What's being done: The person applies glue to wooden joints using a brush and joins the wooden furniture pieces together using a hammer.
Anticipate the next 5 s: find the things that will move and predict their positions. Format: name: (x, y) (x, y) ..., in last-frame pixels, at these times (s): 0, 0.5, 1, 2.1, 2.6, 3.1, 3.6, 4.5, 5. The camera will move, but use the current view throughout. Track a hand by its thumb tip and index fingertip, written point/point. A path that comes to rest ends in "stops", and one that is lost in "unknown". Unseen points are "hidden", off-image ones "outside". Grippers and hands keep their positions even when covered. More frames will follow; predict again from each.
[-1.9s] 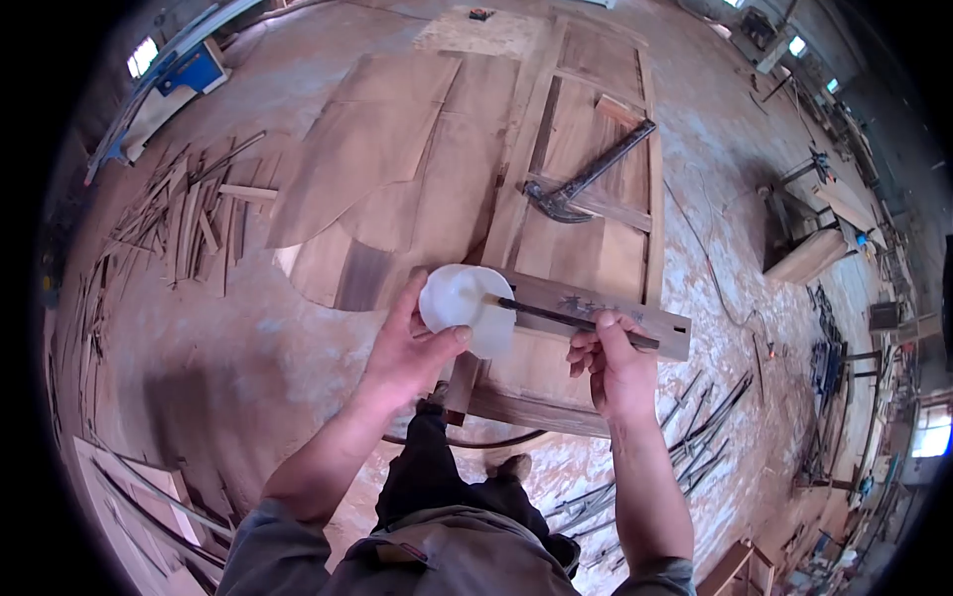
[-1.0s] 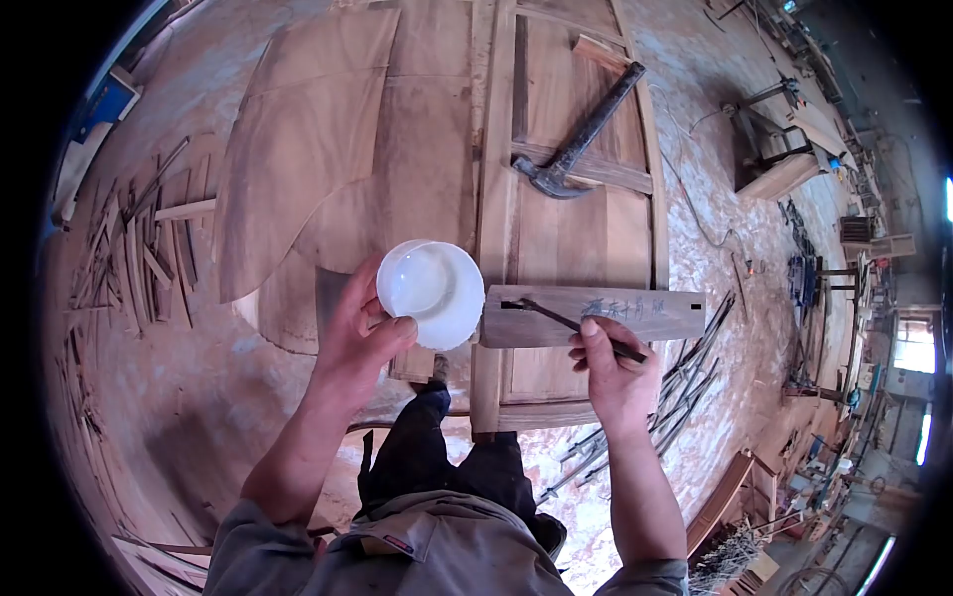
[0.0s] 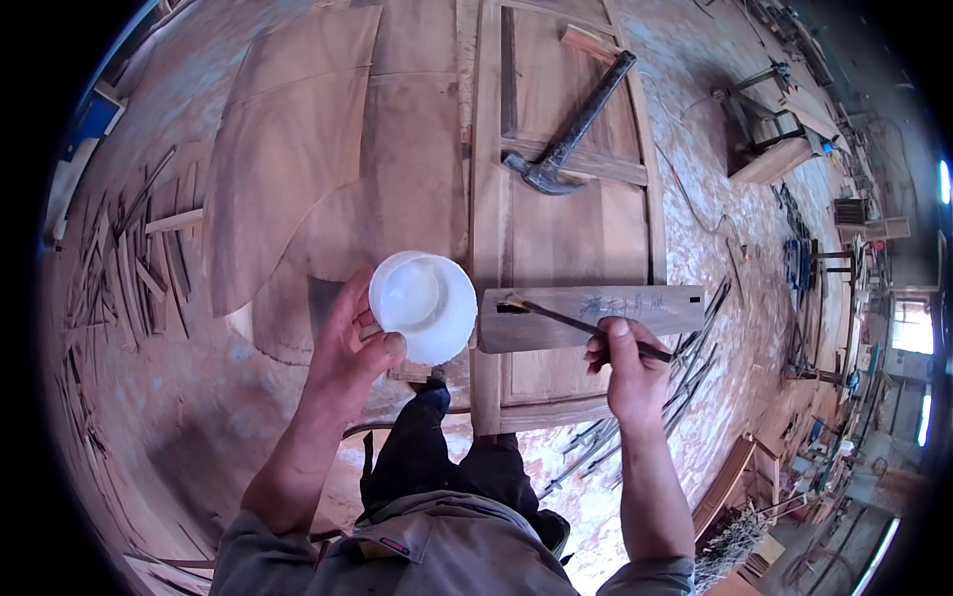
white plastic glue cup: (423, 307) (434, 313) (446, 315) (649, 321) (697, 305) (671, 340) (663, 345) (656, 348) (602, 339)
thin dark-handled glue brush: (585, 328) (586, 344) (581, 356) (698, 355) (744, 344) (741, 315) (745, 304) (730, 347) (707, 356)
left hand: (397, 342)/(372, 265) (409, 347)/(382, 271) (424, 349)/(392, 272) (654, 350)/(617, 274) (711, 317)/(670, 267) (674, 364)/(638, 295) (663, 373)/(627, 296) (668, 375)/(615, 297) (602, 372)/(554, 288)
right hand: (617, 320)/(599, 327) (613, 339)/(594, 349) (599, 351)/(583, 359) (717, 351)/(698, 353) (766, 352)/(752, 349) (751, 304)/(737, 314) (760, 284)/(745, 305) (745, 353)/(732, 350) (700, 372)/(707, 360)

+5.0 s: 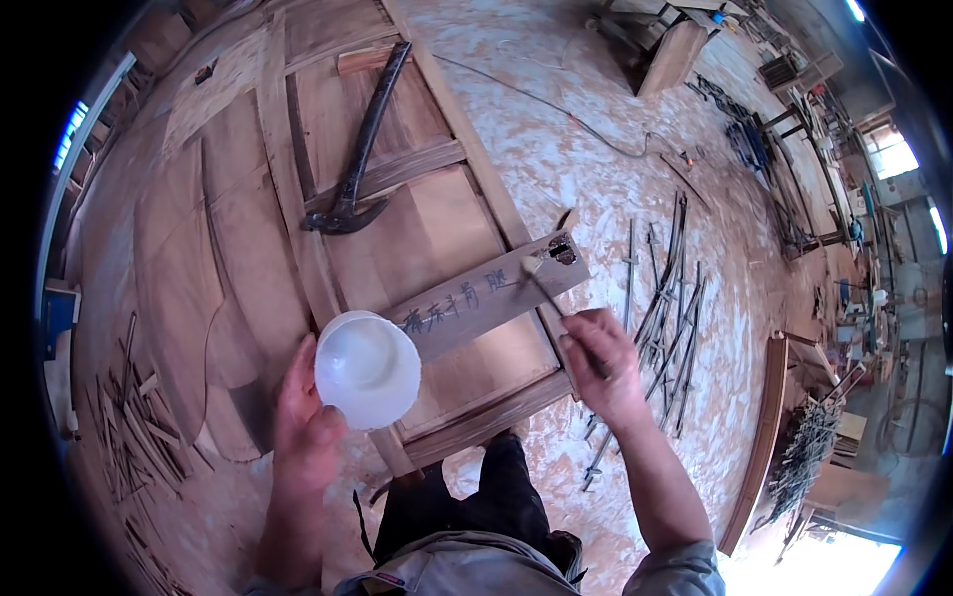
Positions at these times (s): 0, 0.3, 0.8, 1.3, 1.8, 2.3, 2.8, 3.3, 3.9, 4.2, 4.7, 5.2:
white plastic glue cup: (368, 370) (336, 377) (307, 387) (337, 381) (322, 365) (257, 376) (249, 391) (307, 402) (705, 357) (770, 334) (771, 245) (773, 147)
thin dark-handled glue brush: (566, 319) (561, 308) (436, 377) (401, 432) (470, 351) (429, 373) (501, 330) (547, 326) (803, 345) (806, 343) (788, 235) (784, 144)
left hand: (333, 413)/(318, 337) (303, 420)/(288, 345) (279, 425)/(262, 362) (326, 421)/(298, 353) (311, 402)/(287, 339) (232, 412)/(219, 363) (227, 427)/(211, 374) (279, 452)/(255, 378) (706, 375)/(683, 342) (773, 341)/(754, 315) (775, 251)/(755, 227) (774, 139)/(759, 138)
right hand: (567, 343)/(565, 325) (574, 314)/(568, 302) (442, 394)/(438, 378) (411, 455)/(408, 432) (516, 343)/(494, 345) (443, 397)/(438, 384) (508, 336)/(508, 331) (554, 339)/(554, 329) (813, 346)/(807, 346) (816, 344)/(814, 349) (792, 228)/(789, 235) (786, 138)/(783, 146)

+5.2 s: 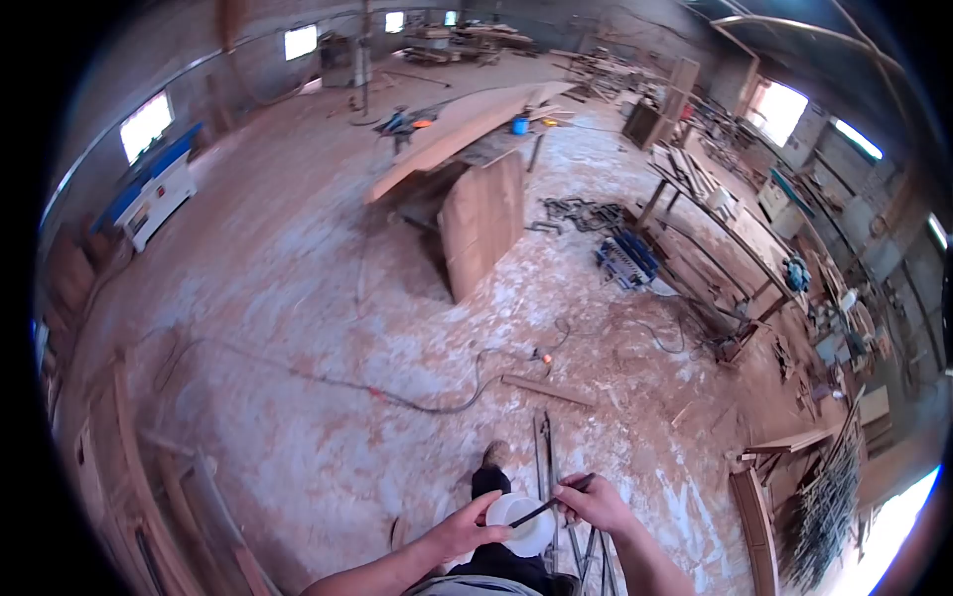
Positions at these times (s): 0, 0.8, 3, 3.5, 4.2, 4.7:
white plastic glue cup: (521, 524) (575, 195) hidden hidden hidden hidden
thin dark-handled glue brush: (549, 504) (581, 186) hidden hidden hidden hidden
left hand: (506, 531)/(502, 498) (563, 187)/(565, 191) unknown
right hand: (554, 488)/(554, 500) (641, 243)/(639, 247) unknown

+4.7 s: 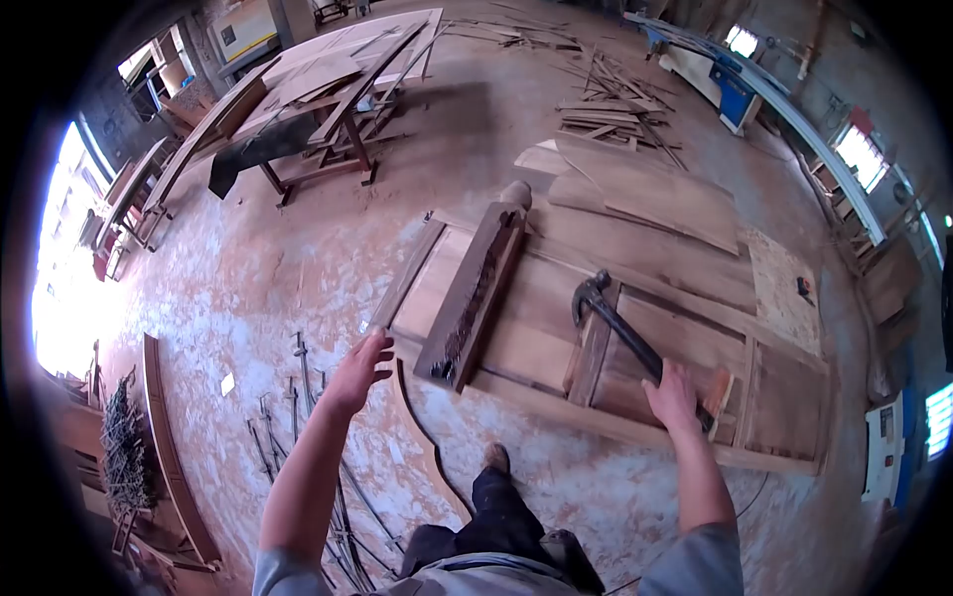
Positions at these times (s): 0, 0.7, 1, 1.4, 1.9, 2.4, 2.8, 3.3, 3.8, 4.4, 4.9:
claw hammer: (637, 346) (584, 366) (523, 393) (504, 399) (513, 406) (569, 457) (611, 497) (568, 482) (521, 436) (522, 419) (521, 412)
square wooden post with knob: (476, 289) (481, 288) (484, 291) (487, 288) (485, 290) (490, 284) (443, 260) (333, 250) (353, 259) (378, 252) (381, 245)
left hand: (378, 334)/(389, 338) (458, 260)/(459, 280) (448, 280)/(458, 292) (448, 286)/(459, 289) (469, 272)/(481, 286) (477, 271)/(487, 279) (421, 245)/(439, 256) (318, 246)/(332, 246) (347, 257)/(348, 257) (376, 252)/(372, 249) (377, 247)/(369, 238)
right hand: (648, 383)/(669, 360) (561, 381)/(565, 383) (494, 388)/(498, 389) (473, 395)/(478, 391) (480, 405)/(483, 400) (545, 444)/(548, 443) (594, 480)/(597, 482) (571, 463)/(570, 467) (536, 406)/(531, 412) (524, 401)/(521, 407) (519, 394)/(518, 399)

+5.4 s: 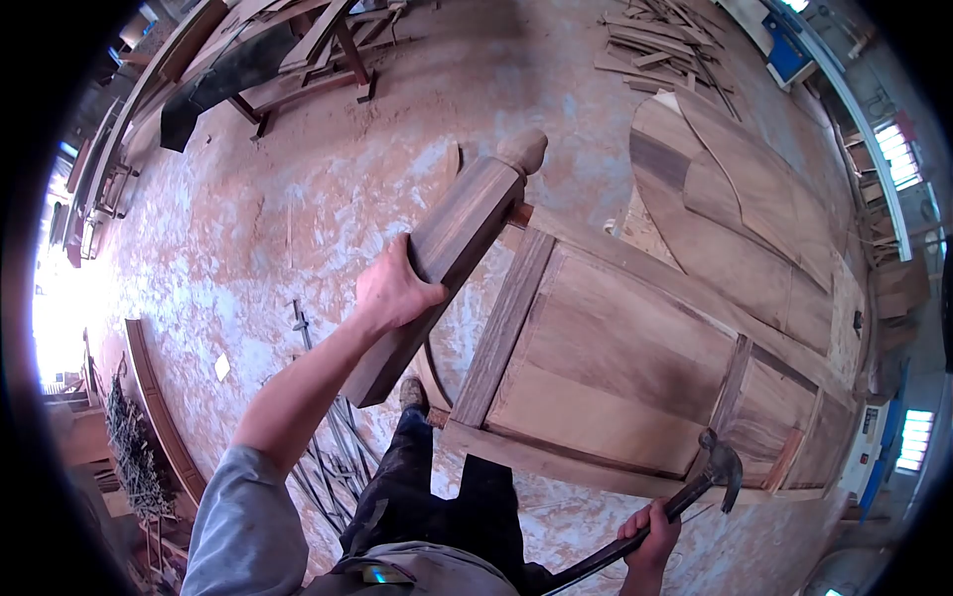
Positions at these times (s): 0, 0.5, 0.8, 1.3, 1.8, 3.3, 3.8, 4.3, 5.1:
claw hammer: (658, 521) (717, 390) (569, 97) (485, 55) (434, 72) (528, 154) (645, 462) (488, 585) (409, 467)
square wooden post with knob: (441, 271) (442, 260) (446, 243) (430, 258) (432, 261) (448, 263) (458, 272) (449, 283) (454, 293)
left hand: (438, 290)/(404, 244) (437, 292)/(406, 247) (443, 297)/(409, 247) (441, 296)/(406, 247) (447, 299)/(412, 256) (454, 300)/(420, 255) (462, 302)/(422, 253) (465, 308)/(430, 253) (471, 313)/(435, 259)
right hand: (659, 501)/(655, 506) (690, 386)/(705, 376) (574, 123)/(592, 121) (430, 121)/(437, 110) (405, 143)/(413, 127) (523, 184)/(556, 183) (623, 468)/(632, 472) (465, 575)/(473, 580) (413, 451)/(405, 452)

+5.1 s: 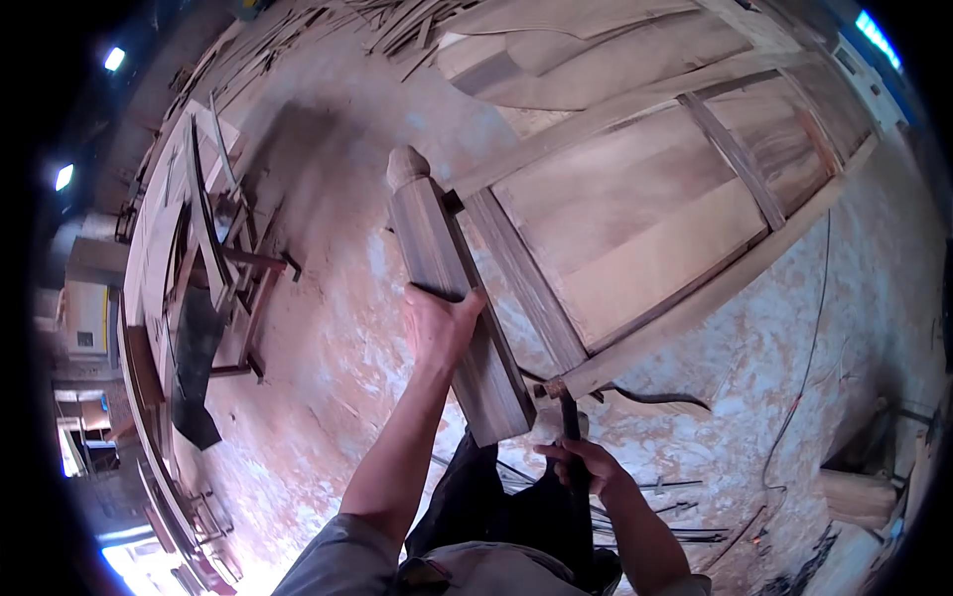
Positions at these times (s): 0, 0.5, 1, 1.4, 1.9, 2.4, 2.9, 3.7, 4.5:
claw hammer: (575, 454) (524, 471) (533, 549) (508, 510) (511, 512) (520, 506) (517, 500) (526, 499) (500, 496)
square wooden post with knob: (454, 298) (456, 301) (456, 317) (460, 318) (463, 317) (465, 314) (467, 316) (468, 317) (477, 310)
left hand: (477, 295)/(421, 293) (444, 316)/(465, 316) (443, 311)/(468, 310) (444, 307)/(467, 302) (446, 304)/(470, 305) (444, 301)/(465, 300) (446, 300)/(466, 298) (443, 295)/(468, 290) (453, 289)/(476, 286)
right hand: (564, 440)/(560, 447) (547, 424)/(532, 426) (507, 539)/(525, 535) (483, 500)/(501, 497) (484, 503)/(502, 498) (494, 499)/(512, 494) (493, 492)/(508, 488) (507, 493)/(518, 491) (486, 490)/(498, 490)

